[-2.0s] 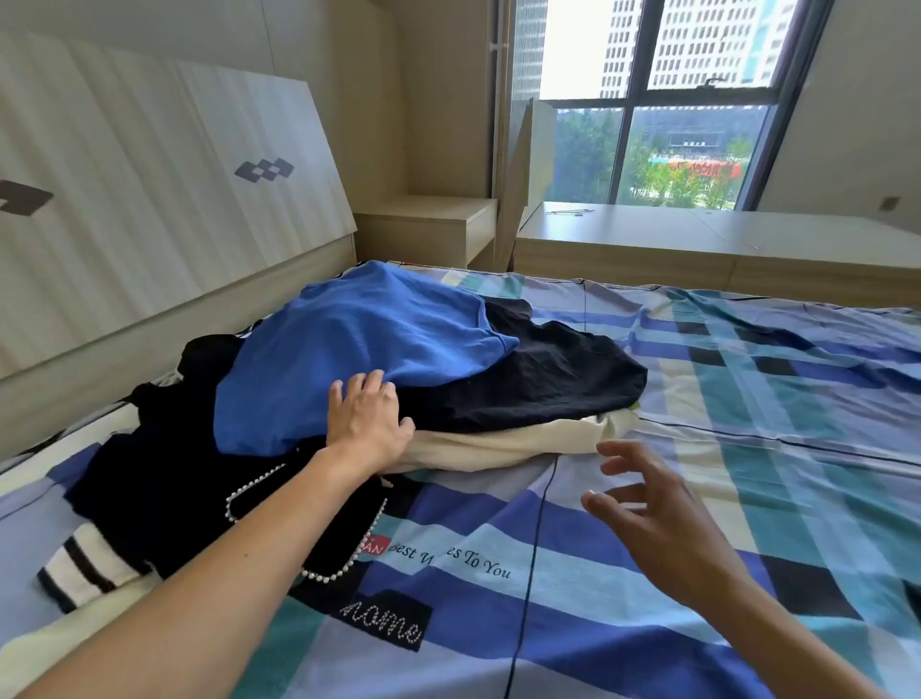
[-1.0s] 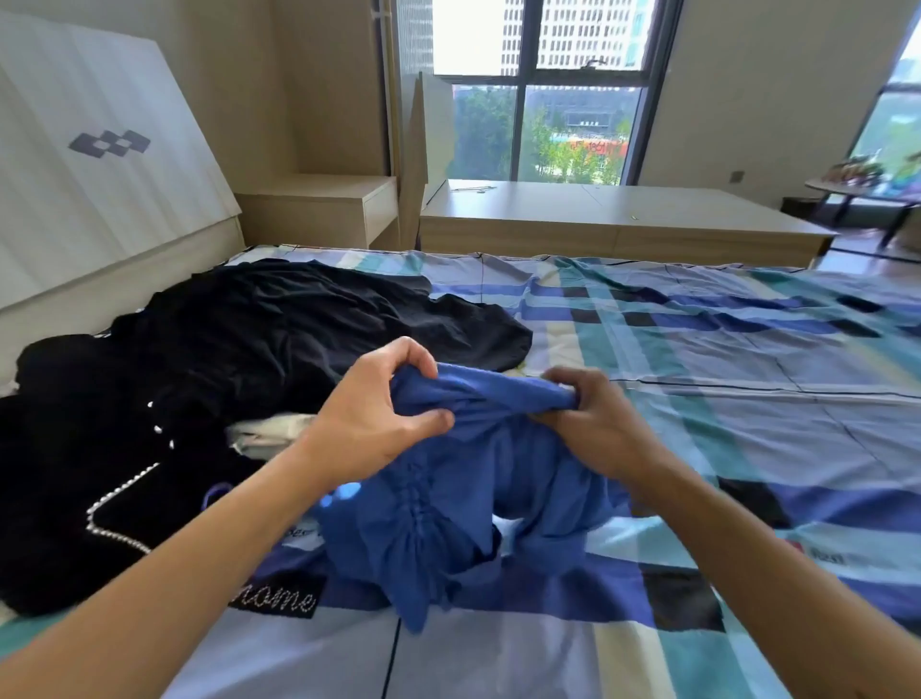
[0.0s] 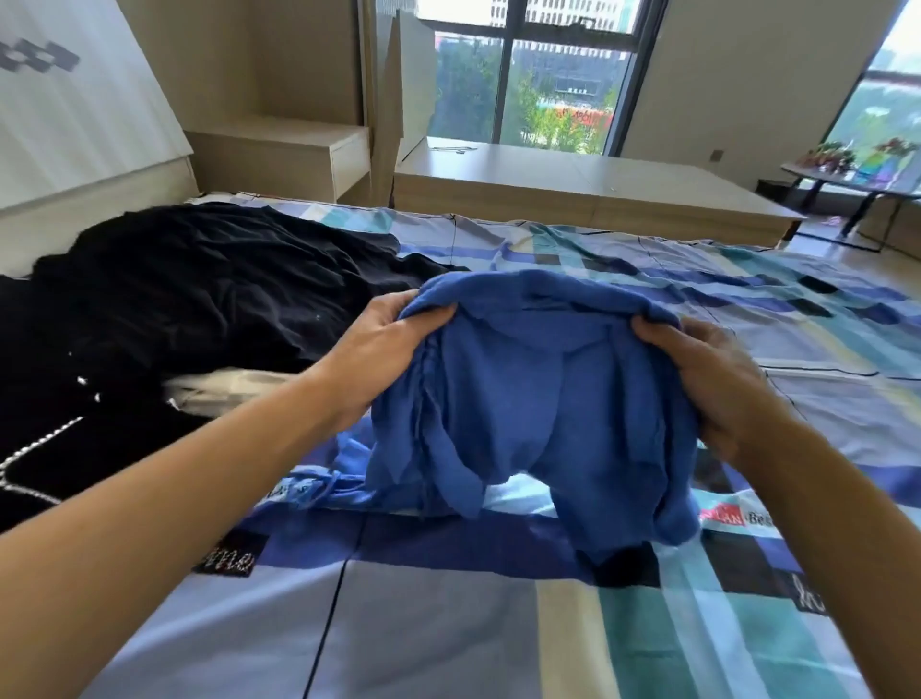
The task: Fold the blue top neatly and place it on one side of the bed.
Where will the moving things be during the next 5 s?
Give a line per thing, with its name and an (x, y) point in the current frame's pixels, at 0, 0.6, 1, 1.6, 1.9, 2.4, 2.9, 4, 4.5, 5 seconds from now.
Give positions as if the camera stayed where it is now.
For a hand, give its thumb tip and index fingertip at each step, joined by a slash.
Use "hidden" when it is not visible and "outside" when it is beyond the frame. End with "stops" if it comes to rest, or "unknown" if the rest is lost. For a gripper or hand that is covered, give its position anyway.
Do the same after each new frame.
blue long-sleeved top: (530, 396) (494, 459) (486, 512) (435, 496) (447, 465) (390, 409) (472, 445) (479, 466) (480, 508) (436, 446)
left hand: (450, 306)/(471, 307) (391, 383)/(402, 358) (427, 424)/(459, 408) (405, 396)/(393, 398) (514, 509)/(464, 441) (387, 318)/(410, 330) (339, 338)/(325, 318) (428, 460)/(385, 407) (402, 424)/(422, 441) (389, 350)/(448, 373)
right hand: (633, 323)/(619, 324) (557, 337)/(537, 364) (564, 315)/(552, 353) (485, 465)/(490, 449) (476, 356)/(481, 379) (466, 460)/(446, 389) (558, 332)/(532, 342) (562, 367)/(534, 370) (526, 382)/(546, 354) (458, 489)/(462, 374)

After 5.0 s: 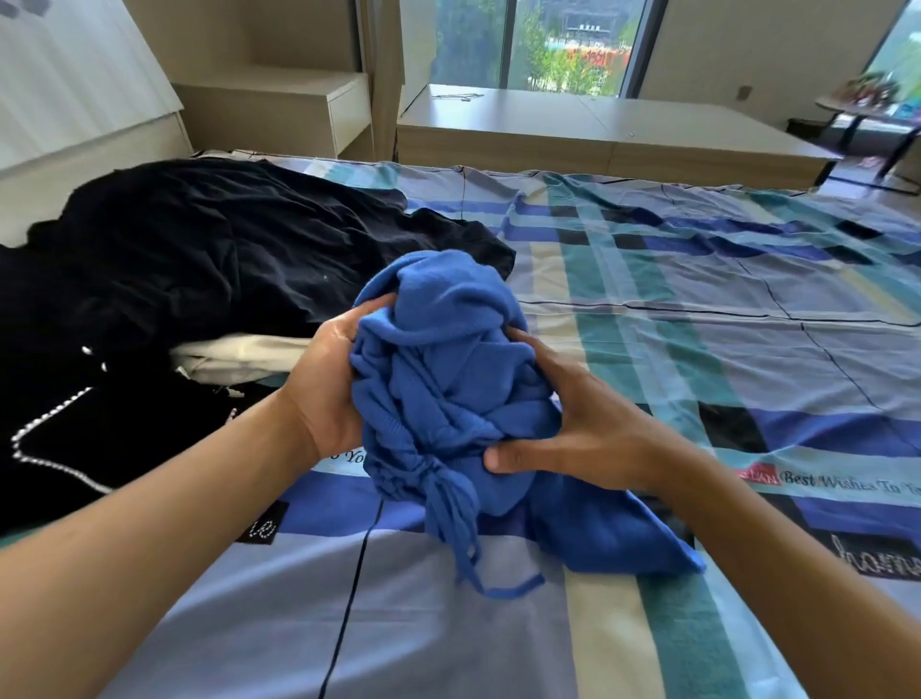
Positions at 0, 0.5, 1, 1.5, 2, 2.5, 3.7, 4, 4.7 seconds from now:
blue long-sleeved top: (460, 411) (476, 369) (489, 420) (447, 438) (444, 483) (474, 485) (540, 326) (528, 206) (608, 55)
left hand: (405, 308)/(471, 333) (329, 273)/(373, 276) (411, 317)/(433, 333) (293, 382)/(276, 384) (484, 388)/(487, 354) (351, 478)/(333, 447) (529, 218)/(513, 124) outside outside
right hand: (486, 456)/(485, 333) (654, 277)/(675, 266) (605, 342)/(658, 275) (530, 451)/(545, 407) (462, 465)/(464, 473) (541, 469)/(578, 462) (566, 48)/(587, 48) outside outside

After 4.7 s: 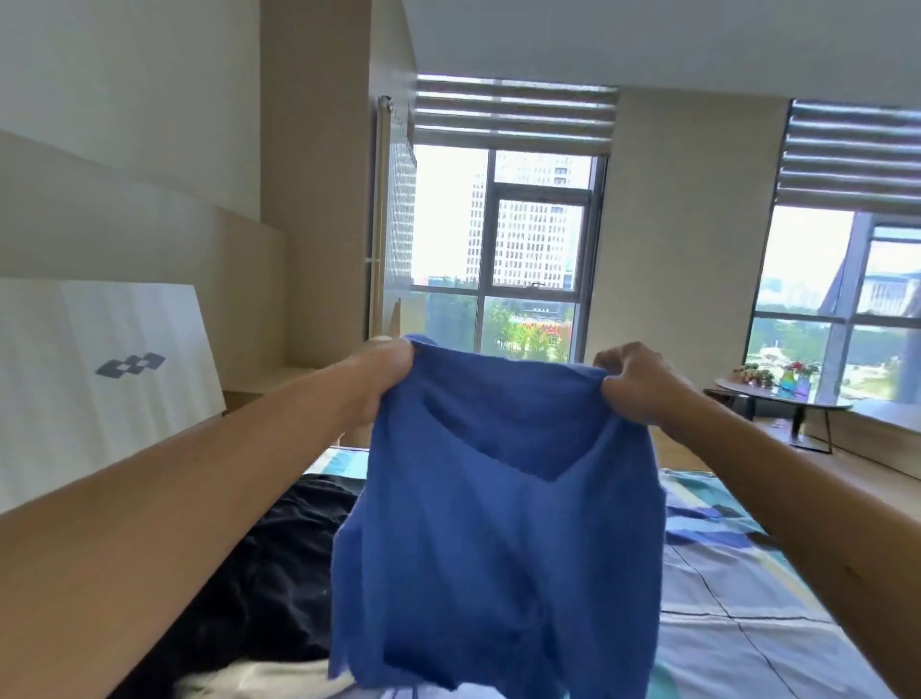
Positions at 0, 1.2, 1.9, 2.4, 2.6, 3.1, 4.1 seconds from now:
blue long-sleeved top: (511, 526) (528, 483) (540, 522) (546, 465) (537, 424) (536, 484) (527, 594)
left hand: (415, 363)/(442, 366) (431, 352)/(455, 345) (408, 287)/(434, 291) (403, 275)/(406, 287) (429, 219)/(432, 245) (384, 308)/(378, 312) (404, 381)/(363, 408)
right hand: (612, 387)/(599, 397) (658, 276)/(646, 273) (698, 367)/(675, 363) (705, 307)/(682, 308) (712, 277)/(689, 298) (741, 295)/(744, 324) (710, 389)/(710, 416)

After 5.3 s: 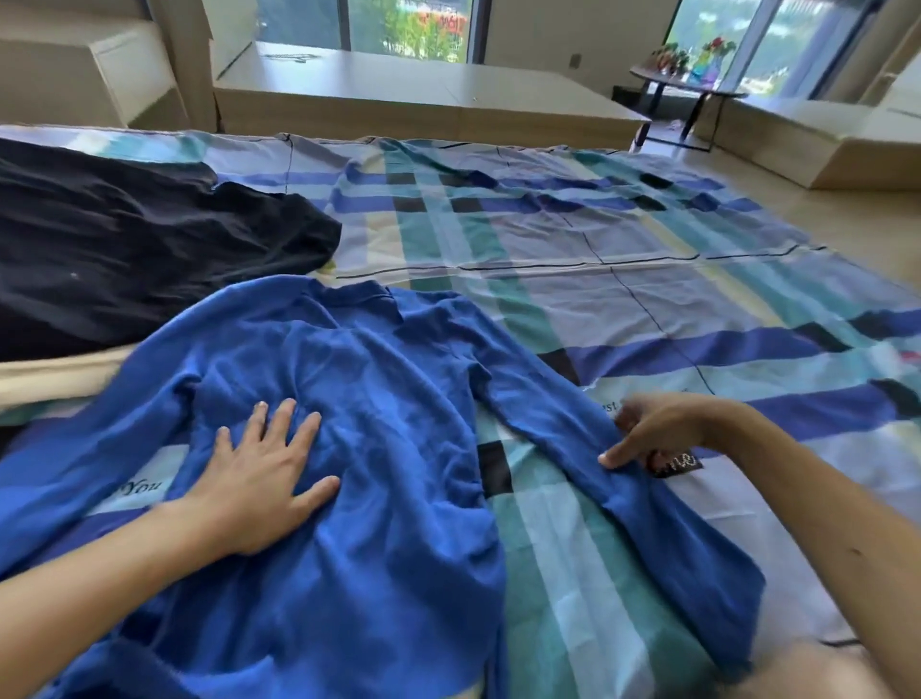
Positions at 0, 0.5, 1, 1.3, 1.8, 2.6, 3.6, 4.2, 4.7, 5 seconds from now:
blue long-sleeved top: (353, 483) (358, 475) (372, 422) (380, 428) (365, 499) (362, 462) (381, 446) (349, 451) (348, 488) (335, 449)
left hand: (338, 474)/(313, 406) (462, 329)/(485, 307) (450, 268)/(454, 261) (510, 298)/(510, 288) (588, 370)/(554, 326) (400, 219)/(390, 214) (293, 285)/(276, 274) (210, 292)/(188, 282) (39, 485)/outside (15, 438)/(21, 462)
right hand: (599, 471)/(624, 462) (636, 482)/(619, 460) (709, 398)/(683, 389) (721, 416)/(717, 403) (741, 421)/(757, 409) (589, 347)/(598, 324) (435, 301)/(454, 295) (404, 337)/(415, 312) (277, 435)/(289, 388) (34, 497)/(46, 451)

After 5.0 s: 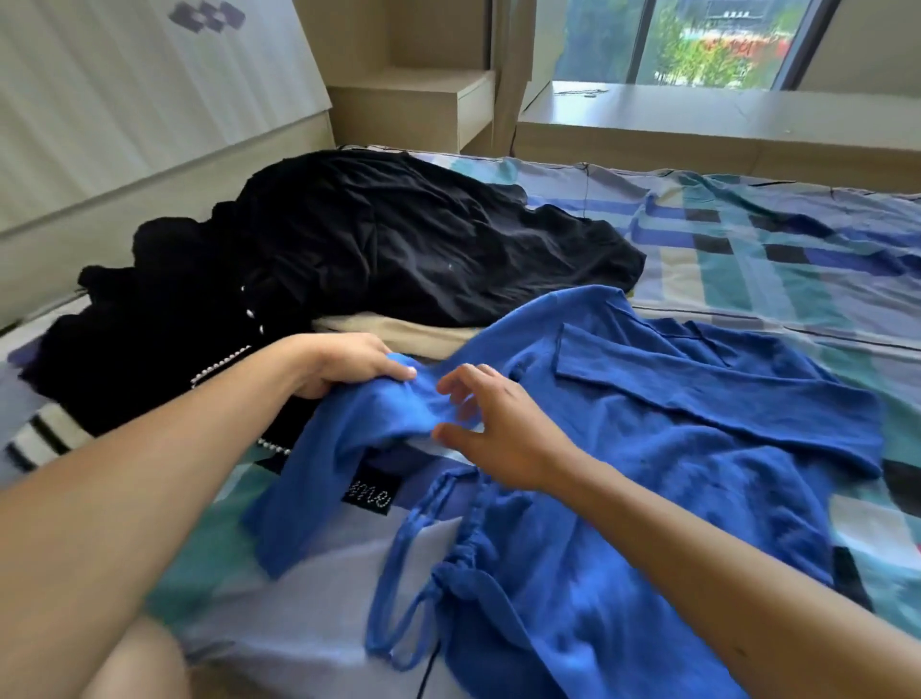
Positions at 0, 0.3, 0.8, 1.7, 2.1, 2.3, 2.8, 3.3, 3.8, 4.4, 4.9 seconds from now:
blue long-sleeved top: (633, 483) (636, 476) (647, 494) (635, 484) (632, 483) (624, 500) (649, 534) (638, 528) (664, 510) (666, 482) (692, 518)
left hand: (413, 380)/(407, 398) (457, 320)/(485, 337) (497, 353)/(489, 349) (517, 361)/(501, 363) (588, 310)/(569, 297) (572, 329)/(559, 292) (545, 592)/(539, 521) (498, 519)/(525, 529) (550, 469)/(496, 487) (495, 528)/(498, 509) (438, 532)/(466, 543)
right hand: (432, 431)/(439, 398) (443, 342)/(444, 347) (590, 364)/(578, 369) (752, 363)/(754, 369) (795, 390)/(812, 394) (825, 398)/(869, 382) (757, 571)/(777, 562) outside/(758, 526) (792, 668)/(791, 592) (851, 580)/(885, 602) outside

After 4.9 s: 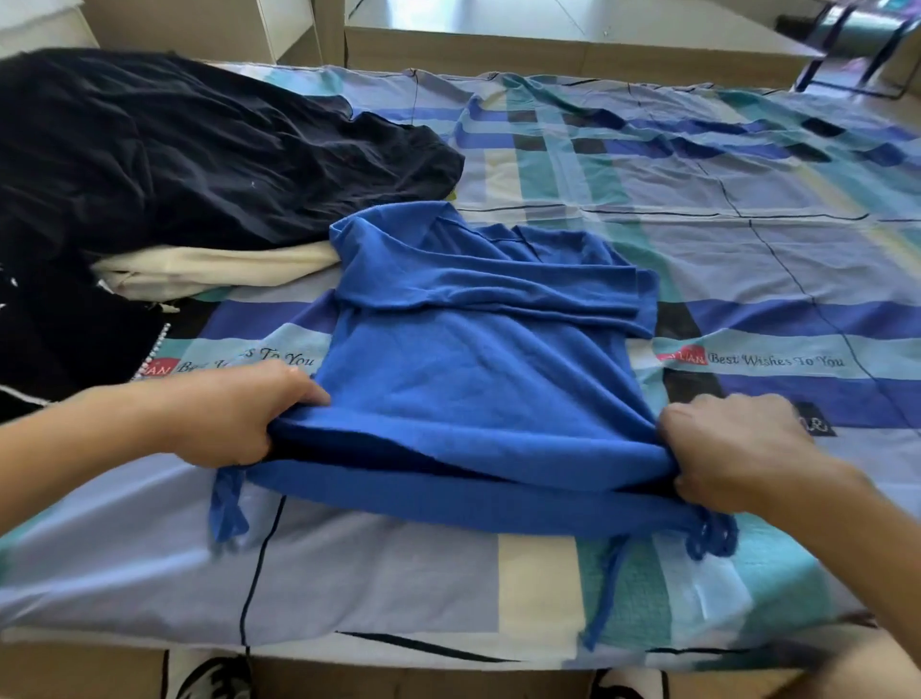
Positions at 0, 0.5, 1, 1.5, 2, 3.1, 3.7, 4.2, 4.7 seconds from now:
blue long-sleeved top: (482, 368) (481, 356) (484, 360) (483, 393) (484, 393) (488, 379) (482, 358) (471, 401) (476, 429)
left hand: (257, 435)/(289, 438) (229, 399)/(248, 392) (204, 395)/(228, 404) (340, 505)/(346, 464) (315, 595)/(338, 511) (431, 278)/(434, 222) (436, 219)/(422, 197) (365, 368)/(357, 336) (377, 314)/(373, 308)
right hand: (674, 454)/(661, 428) (697, 435)/(693, 422) (745, 462)/(718, 424) (639, 506)/(615, 427) (668, 534)/(667, 486) (558, 296)/(577, 220) (562, 234)/(566, 218) (594, 392)/(590, 353) (601, 294)/(612, 294)

